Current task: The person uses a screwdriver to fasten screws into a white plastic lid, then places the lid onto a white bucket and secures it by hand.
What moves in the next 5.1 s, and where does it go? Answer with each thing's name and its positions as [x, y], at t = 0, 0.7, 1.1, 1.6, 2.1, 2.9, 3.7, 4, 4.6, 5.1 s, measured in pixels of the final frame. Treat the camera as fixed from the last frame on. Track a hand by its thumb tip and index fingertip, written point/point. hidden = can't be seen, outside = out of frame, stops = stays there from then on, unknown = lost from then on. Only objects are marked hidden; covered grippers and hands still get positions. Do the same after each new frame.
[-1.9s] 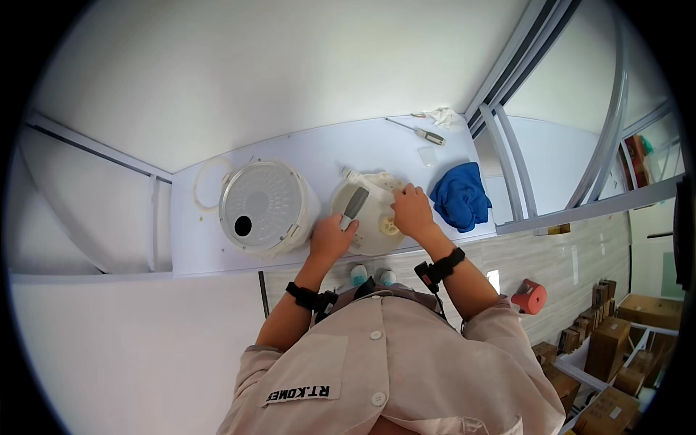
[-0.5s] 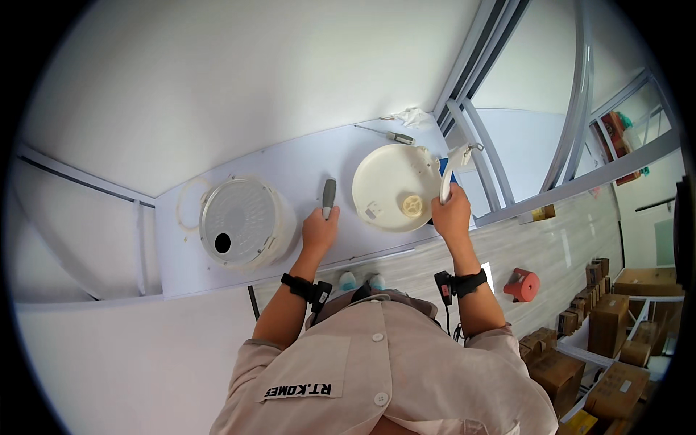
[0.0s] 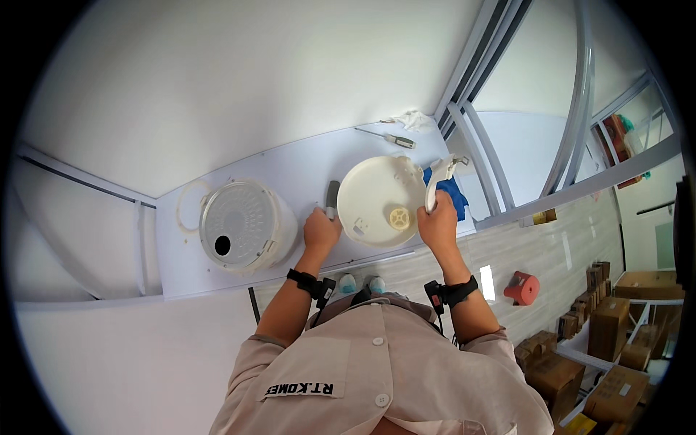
round white plastic lid: [382, 201] [380, 186] [386, 195] [372, 197] [363, 209] [351, 205] [349, 207] [346, 211] stops
curved white plastic lid handle: [436, 182] [450, 173] [469, 214] [469, 203] [418, 168] [380, 180] [364, 191] [360, 194] stops
left hand: [339, 214]/[325, 217] [343, 205]/[345, 222] [349, 218]/[350, 228] [301, 186]/[322, 201] [335, 211]/[340, 207] [331, 208]/[340, 191] [330, 219]/[339, 194] [328, 226]/[338, 199] [333, 226]/[341, 198] [326, 223]/[338, 196]
right hand: [422, 208]/[429, 199] [421, 195]/[430, 193] [420, 195]/[431, 194] [405, 212]/[428, 202] [399, 191]/[415, 191] [392, 197]/[394, 181] [373, 219]/[369, 184] [368, 225]/[364, 187] [373, 231]/[366, 188] [372, 232]/[366, 189]

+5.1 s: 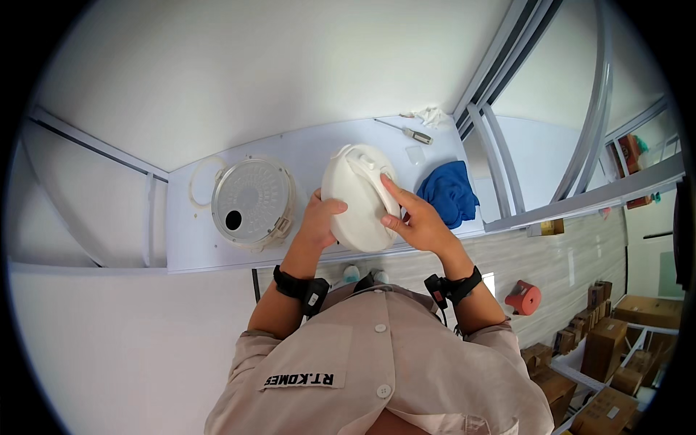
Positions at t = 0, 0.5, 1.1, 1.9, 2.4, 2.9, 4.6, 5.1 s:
round white plastic lid: [360, 199] [359, 194] [373, 187] [372, 191] [376, 197] [368, 202] [374, 188] [372, 186]
curved white plastic lid handle: [378, 186] [368, 185] [375, 179] [373, 203] [374, 210] [367, 218] hidden hidden
left hand: [340, 207]/[353, 182] [329, 204]/[347, 176] [306, 182]/[347, 183] [307, 182]/[335, 176] [315, 192]/[335, 187] [310, 198]/[332, 194] [356, 208]/[348, 227] [348, 215]/[344, 228]
right hand: [384, 220]/[382, 177] [394, 197]/[427, 176] [407, 189]/[408, 182] [411, 210]/[427, 160] [400, 213]/[417, 166] [395, 216]/[401, 178] [375, 234]/[361, 219] [381, 237]/[374, 221]

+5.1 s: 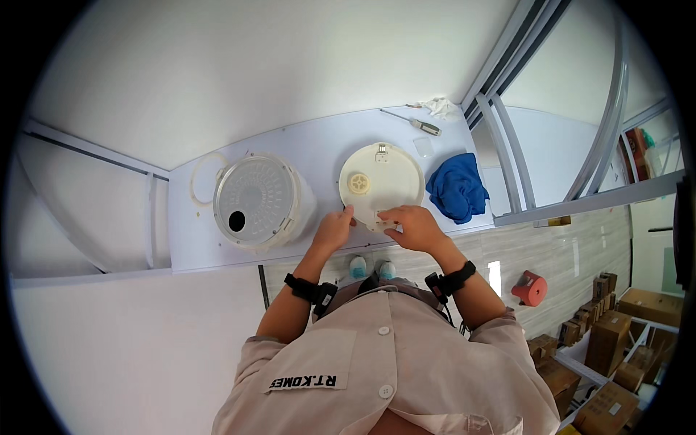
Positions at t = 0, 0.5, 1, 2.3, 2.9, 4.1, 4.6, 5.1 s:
large gray-handled screwdriver: hidden hidden [329, 179] [401, 205] [384, 205] [402, 194] [440, 188] [445, 177]
left hand: [354, 210]/[350, 223] [345, 209]/[338, 213] [336, 199]/[335, 209] [351, 168]/[389, 184] [362, 175]/[388, 183] [377, 191]/[385, 197] [370, 194]/[374, 196] [368, 184]/[373, 192]
right hand: [389, 233]/[381, 216] [390, 227]/[387, 215] [391, 225]/[389, 213] [393, 213]/[394, 192] [378, 213]/[379, 192] [384, 197]/[392, 184] [440, 170]/[445, 165] [460, 160]/[459, 160]

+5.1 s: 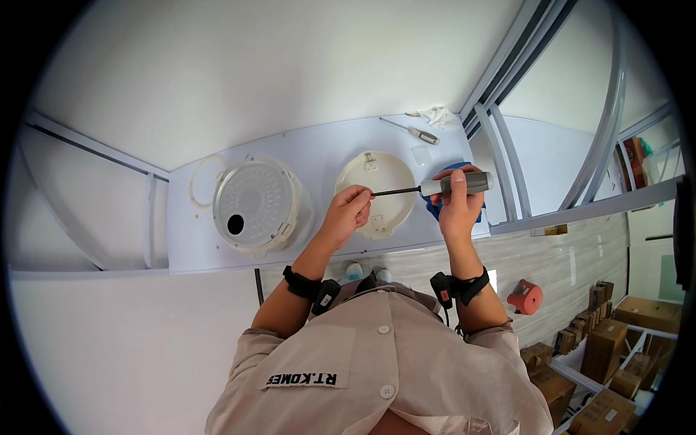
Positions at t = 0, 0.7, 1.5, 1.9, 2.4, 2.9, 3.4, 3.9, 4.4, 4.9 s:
large gray-handled screwdriver: [442, 186] [443, 186] [443, 186] [445, 191] [438, 189] [421, 191] [410, 197] [408, 202] [416, 223] [419, 216]
left hand: [366, 192]/[371, 199] [366, 197]/[368, 202] [374, 209]/[375, 209] [379, 220]/[374, 217] [378, 219]/[373, 216] [382, 226]/[376, 219] [383, 246]/[380, 218] [387, 246]/[388, 218] [392, 247]/[391, 221] [399, 243]/[392, 219]
right hand: [457, 170]/[456, 170] [459, 170]/[456, 170] [457, 169]/[455, 168] [461, 169]/[459, 170] [438, 172]/[456, 154] [408, 189]/[430, 168] [393, 200]/[414, 180] [392, 208]/[411, 186] [406, 230]/[422, 200] [422, 223]/[428, 198]

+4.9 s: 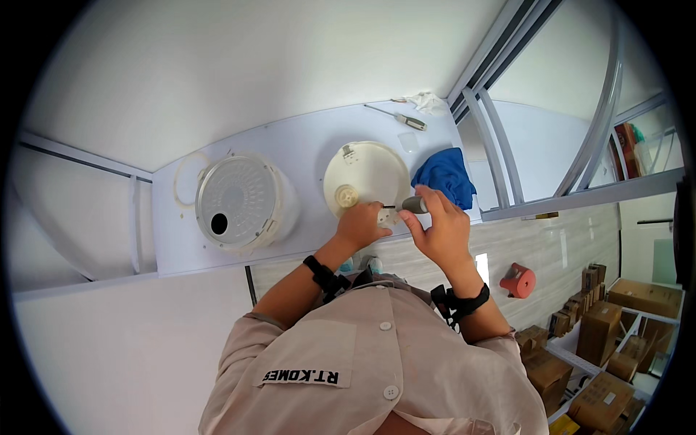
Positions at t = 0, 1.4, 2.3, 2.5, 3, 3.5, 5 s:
large gray-handled screwdriver: [409, 206] [412, 217] [413, 217] [415, 212] [413, 221] [416, 218] [408, 215]
right hand: [412, 213]/[418, 187] [412, 221]/[427, 201] [412, 224]/[424, 205] [415, 222]/[428, 207] [411, 229]/[424, 211] [410, 219]/[425, 203] [408, 213]/[421, 212]

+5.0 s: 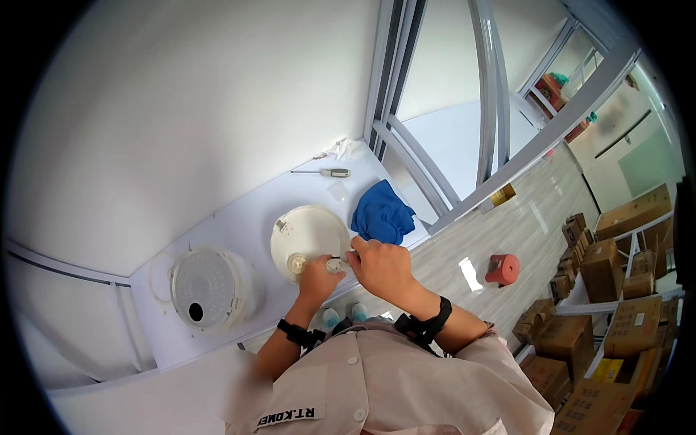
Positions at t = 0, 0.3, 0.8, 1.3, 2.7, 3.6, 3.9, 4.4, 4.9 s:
large gray-handled screwdriver: [350, 258] [349, 256] [353, 252] [341, 255] [338, 250] [336, 261] [343, 254] [353, 241] [348, 244]
left hand: [344, 274]/[332, 258] [340, 273]/[327, 256] [337, 272]/[324, 254] [328, 264]/[319, 233] [321, 261]/[317, 248] [316, 267]/[314, 262] [319, 275]/[318, 271] stops
right hand: [350, 257]/[360, 251] [340, 260]/[350, 249] [345, 238]/[354, 236] [326, 260]/[325, 250] [326, 253]/[324, 251] [328, 269]/[321, 261] [336, 253]/[329, 236] [360, 228]/[365, 214] [352, 237]/[356, 221]

